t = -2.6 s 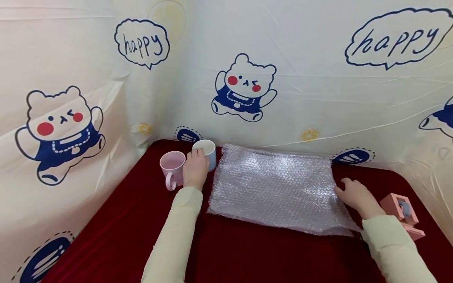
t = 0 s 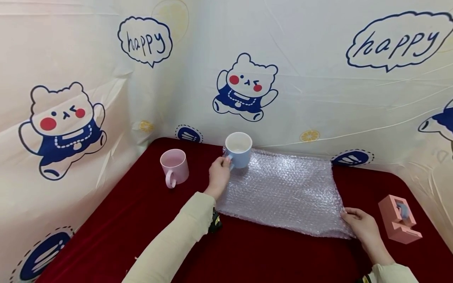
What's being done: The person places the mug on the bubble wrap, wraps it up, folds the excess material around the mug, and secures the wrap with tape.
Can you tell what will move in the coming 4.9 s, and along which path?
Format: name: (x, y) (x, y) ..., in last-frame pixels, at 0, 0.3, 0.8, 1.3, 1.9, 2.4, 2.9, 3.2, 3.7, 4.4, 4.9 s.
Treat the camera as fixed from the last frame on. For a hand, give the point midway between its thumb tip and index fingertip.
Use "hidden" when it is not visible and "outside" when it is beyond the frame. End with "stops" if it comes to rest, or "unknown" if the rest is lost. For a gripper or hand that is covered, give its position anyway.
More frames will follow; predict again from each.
light blue mug: (239, 150) (256, 160) (275, 170) (278, 176) stops
bubble wrap sheet: (276, 191) (276, 191) (276, 191) (276, 191) (276, 191) (274, 195) (275, 195) (274, 196) (271, 195) (266, 192) (261, 188)
left hand: (223, 160) (241, 170) (257, 181) (260, 185) (263, 182) (231, 165) (206, 172) (211, 176) stops
right hand: (338, 212) (337, 212) (337, 213) (337, 212) (338, 210) (336, 210) (334, 207) (332, 193) (319, 171) (294, 164) (284, 179)

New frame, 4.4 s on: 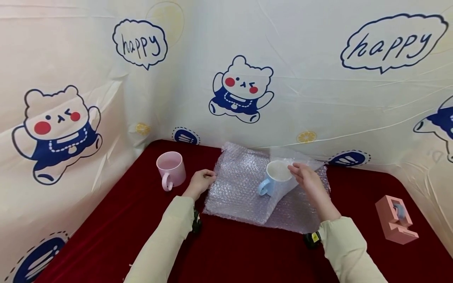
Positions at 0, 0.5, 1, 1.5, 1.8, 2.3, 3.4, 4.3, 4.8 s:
bubble wrap sheet: (262, 194) (257, 190) (257, 190) (256, 188) (257, 187) (258, 185) (267, 187) (273, 187) (274, 187)
left hand: (208, 177) (208, 176) (209, 172) (215, 166) (216, 166) (223, 161) (258, 161) (267, 168) (269, 167)
right hand: (290, 165) (281, 180) (275, 181) (274, 183) stops

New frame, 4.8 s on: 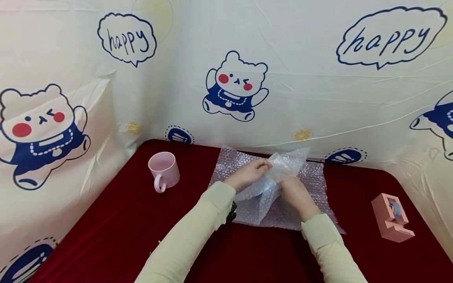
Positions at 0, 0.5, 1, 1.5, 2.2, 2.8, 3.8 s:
right hand: (271, 186) (270, 185) (271, 186) (270, 187) (280, 179) (290, 170) (292, 167)

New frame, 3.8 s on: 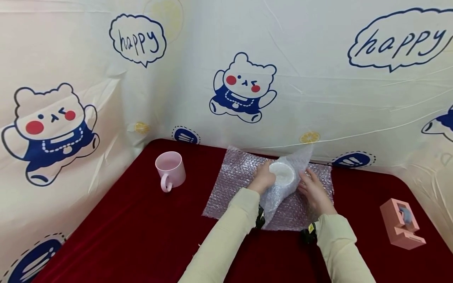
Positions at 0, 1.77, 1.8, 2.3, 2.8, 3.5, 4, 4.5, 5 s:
bubble wrap sheet: (281, 187) (280, 189) (280, 189) (279, 189) (277, 191) (270, 193) (269, 195) (269, 195) (272, 193)
left hand: (265, 170) (267, 169) (267, 169) (267, 170) (267, 168) (257, 176) (248, 191) (247, 189) (245, 187)
right hand: (299, 170) (283, 161) stops

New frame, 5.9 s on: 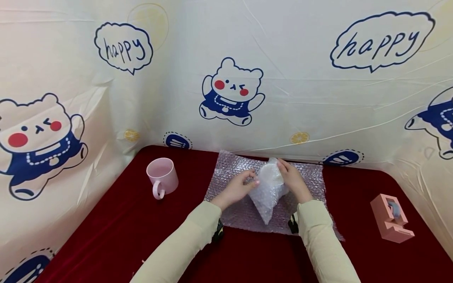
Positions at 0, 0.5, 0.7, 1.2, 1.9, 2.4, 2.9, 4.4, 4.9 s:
left hand: (252, 182) (256, 181) (258, 178) (259, 176) (259, 175) (258, 174) (258, 175) (258, 173) (263, 167)
right hand: (274, 161) (273, 161) (273, 161) (273, 162) (273, 163) (273, 163) (273, 164) (266, 169) (267, 169)

